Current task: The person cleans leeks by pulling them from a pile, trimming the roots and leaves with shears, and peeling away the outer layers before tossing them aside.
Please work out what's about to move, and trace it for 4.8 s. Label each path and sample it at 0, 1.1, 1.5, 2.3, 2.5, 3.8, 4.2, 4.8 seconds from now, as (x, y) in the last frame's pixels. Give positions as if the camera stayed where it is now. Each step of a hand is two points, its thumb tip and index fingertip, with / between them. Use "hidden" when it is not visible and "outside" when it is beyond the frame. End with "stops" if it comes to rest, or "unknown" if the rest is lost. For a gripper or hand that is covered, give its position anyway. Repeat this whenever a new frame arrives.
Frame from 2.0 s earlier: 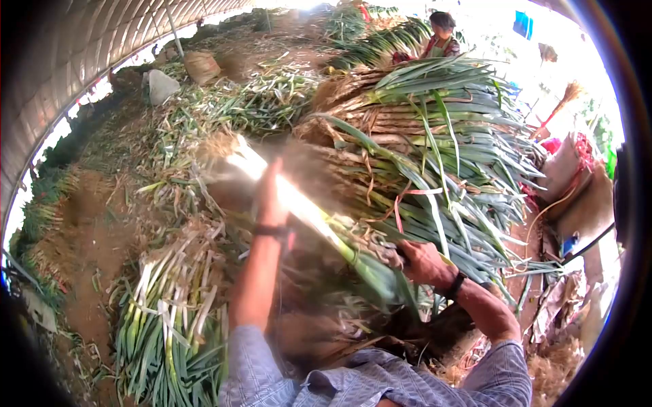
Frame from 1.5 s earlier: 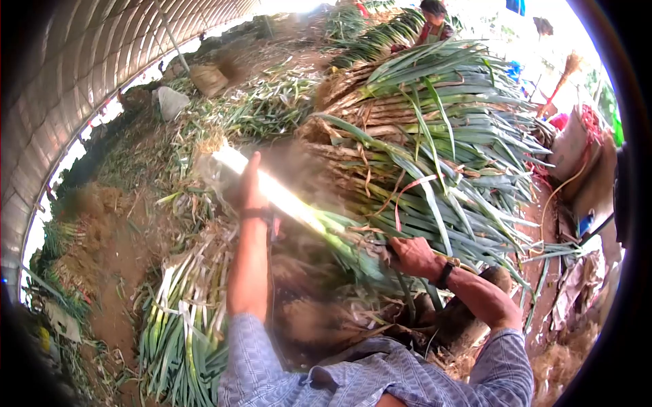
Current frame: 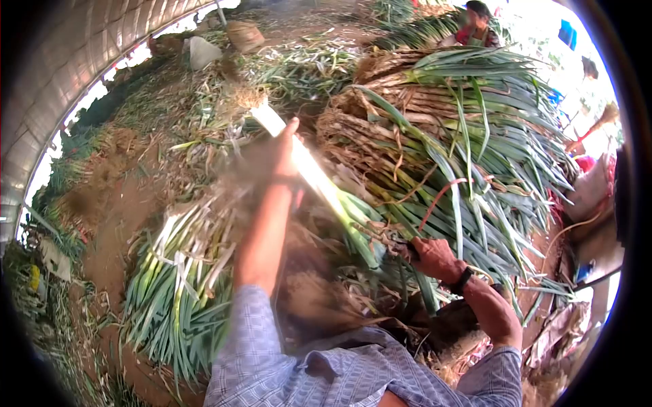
black-handled cutting tool: (397, 248) (389, 233) (406, 245) (406, 231) (411, 234) (418, 241) (413, 232) (408, 216)
bunch of leeks: (328, 197) (321, 188) (204, 153) (190, 265) stops
bunch of leeks: hidden hidden hidden (365, 208) (375, 209) (382, 220) stops
left hand: (298, 119)/(291, 130) (292, 127)/(289, 131) (139, 78)/(135, 85) (399, 213)/(394, 227) (409, 218)/(409, 223) (368, 197)/(367, 200) (360, 192)/(358, 193) (366, 190)/(371, 192)
right hand: (411, 253)/(417, 247) (396, 246)/(401, 233) (420, 253)/(423, 248) (407, 241)/(418, 237) (414, 244)/(422, 231) (427, 255)/(430, 246) (420, 248)/(426, 238) (414, 228)/(418, 220)

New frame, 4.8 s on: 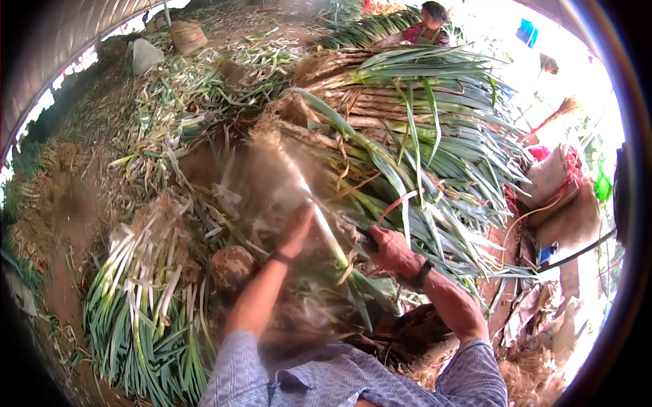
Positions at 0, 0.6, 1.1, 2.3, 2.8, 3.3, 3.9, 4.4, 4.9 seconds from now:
black-handled cutting tool: (357, 233) (361, 218) (356, 217) (343, 226) (366, 244) (361, 243) (344, 228) (370, 249) (373, 254)
bunch of leeks: (328, 234) (320, 226) (320, 236) (310, 232) (304, 251) (308, 251) (306, 240) (287, 240) (289, 247)
left hand: (308, 206)/(314, 206) (297, 188)/(310, 192) (283, 182)/(309, 209) (276, 194)/(294, 196) (283, 210)/(284, 214) (283, 202)/(285, 203) (281, 192)/(289, 191) (244, 196)/(246, 195) (244, 205)/(249, 209)
right hand: (365, 245)/(368, 235) (371, 239)/(375, 227) (364, 232)/(370, 222) (349, 235)/(353, 222) (378, 254)/(380, 244) (375, 251)/(375, 243) (355, 236)/(358, 228) (382, 259)/(383, 250) (389, 260)/(387, 252)

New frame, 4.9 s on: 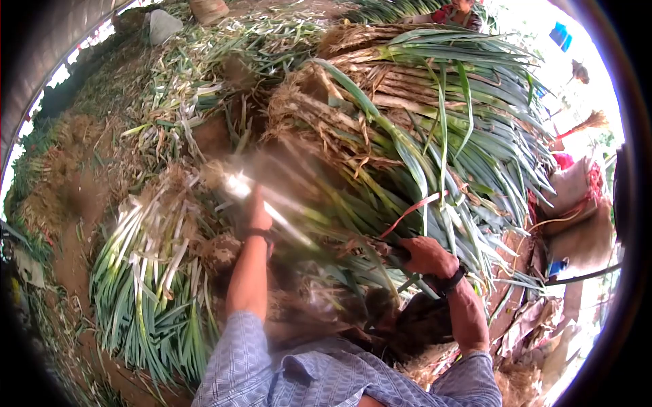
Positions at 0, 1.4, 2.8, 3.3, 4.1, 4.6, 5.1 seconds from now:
black-handled cutting tool: (387, 249) (350, 230) (372, 223) (378, 232) (392, 266) (378, 259) (387, 275)
bunch of leeks: (300, 229) (295, 223) (300, 218) (309, 216) (314, 220) (314, 221) (319, 224)
left hand: (254, 182)/(260, 186) (247, 179)/(256, 175) (280, 185)/(284, 184) (285, 183)/(287, 181) (290, 180)/(291, 178) stops
right hand: (403, 259)/(402, 250) (367, 239)/(363, 229) (383, 237)/(383, 227) (388, 243)/(388, 233) (403, 272)/(407, 266) (385, 267)/(391, 264) (396, 282)/(401, 277)

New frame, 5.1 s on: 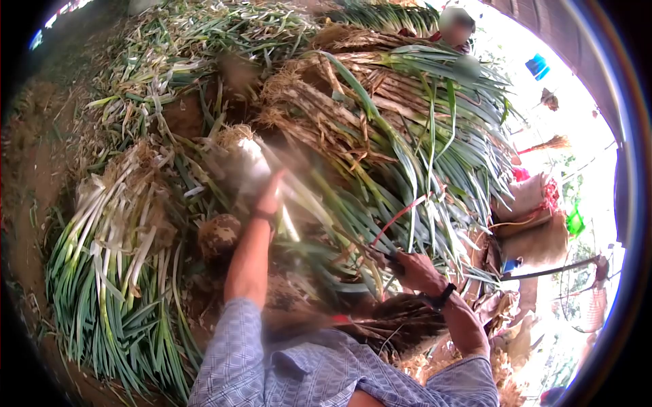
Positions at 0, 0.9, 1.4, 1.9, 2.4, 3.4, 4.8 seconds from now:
black-handled cutting tool: (385, 260) (339, 192) (343, 189) (335, 203) (331, 198) (361, 247) (380, 198)
bunch of leeks: (309, 214) (303, 212) (312, 213) (310, 221) (306, 216) (298, 204) (367, 211)
left hand: (283, 169)/(282, 168) (286, 175)/(285, 170) (296, 182)/(296, 173) (296, 179)/(297, 174) (294, 184)/(297, 176) (265, 158)/(266, 156) (331, 176)/(332, 175)
right hand: (395, 266)/(397, 262) (342, 206)/(338, 189) (348, 197)/(342, 183) (346, 212)/(352, 207) (339, 210)/(341, 202) (383, 258)/(380, 246) (389, 220)/(392, 205)

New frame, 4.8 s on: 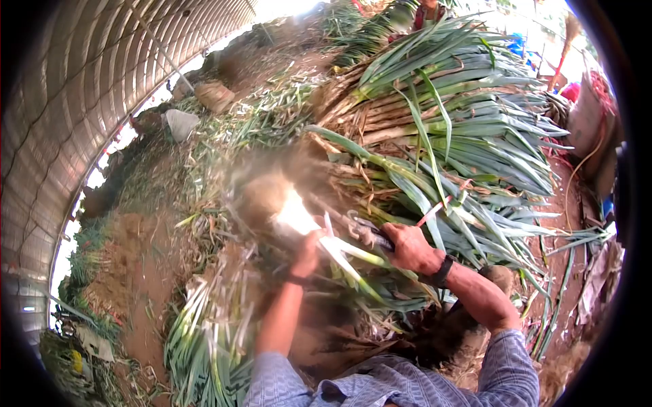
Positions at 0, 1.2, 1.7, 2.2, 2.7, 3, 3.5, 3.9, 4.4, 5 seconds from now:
black-handled cutting tool: (369, 235) (392, 263) (383, 264) (395, 248) (395, 257) (400, 255) (403, 252) (406, 257) (412, 257) (412, 260)
bunch of leeks: (338, 254) (202, 239) (160, 313) (209, 328) stops
slender leek: hidden hidden hidden hidden hidden hidden (358, 223) (371, 236) (388, 250) (389, 255)
left hand: (325, 233)/(328, 231) (144, 199)/(143, 202) (162, 277)/(148, 269) (279, 226)/(280, 235) (330, 223)/(331, 221) (337, 216)/(333, 216) (339, 217)/(338, 217) (345, 228)/(347, 225) (368, 245)/(372, 243) (368, 239)/(372, 239)
right hand: (387, 250)/(384, 236) (416, 272)/(412, 263) (407, 267)/(404, 261) (409, 254)/(410, 247) (416, 262)/(414, 250) (415, 265)/(418, 252) (419, 264)/(419, 252) (424, 265)/(428, 255) (428, 268)/(430, 258) (426, 270)/(428, 263)

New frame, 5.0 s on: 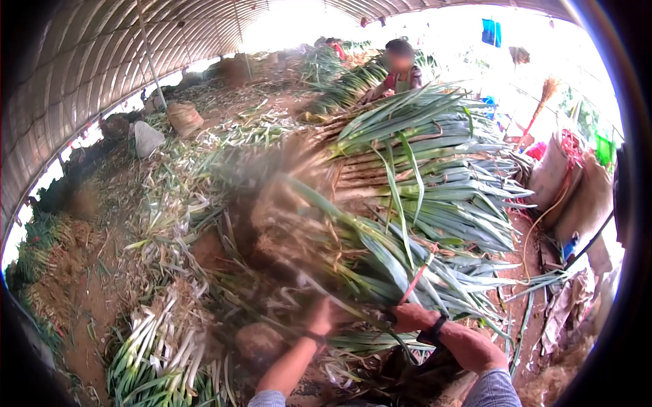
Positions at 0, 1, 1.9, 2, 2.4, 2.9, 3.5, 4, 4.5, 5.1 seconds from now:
black-handled cutting tool: (377, 315) (365, 300) (371, 296) (378, 296) (391, 298) (402, 295) (409, 321) (386, 312) (371, 305) (373, 307)
slender leek: (351, 310) (329, 310) (331, 310) (334, 316) (340, 315) (340, 313) (329, 343) (335, 333) (343, 339) (339, 329)
leek with brown skin: hidden hidden hidden hidden (347, 271) (349, 275) (348, 303) stops
left hand: (331, 294)/(335, 294) (290, 258)/(313, 264) (308, 269)/(310, 272) (314, 273)/(315, 275) (325, 269)/(328, 270) (325, 255)/(324, 263) (327, 292)/(325, 295) (317, 278)/(317, 281) (330, 294)/(334, 297) (314, 280)/(317, 283)
right hand: (391, 325)/(392, 319) (380, 316)/(380, 299) (383, 313)/(385, 299) (388, 311)/(391, 297) (397, 312)/(403, 304) (409, 311)/(412, 302) (423, 328)/(421, 322) (398, 318)/(394, 310) (381, 312)/(383, 307) (385, 313)/(383, 304)

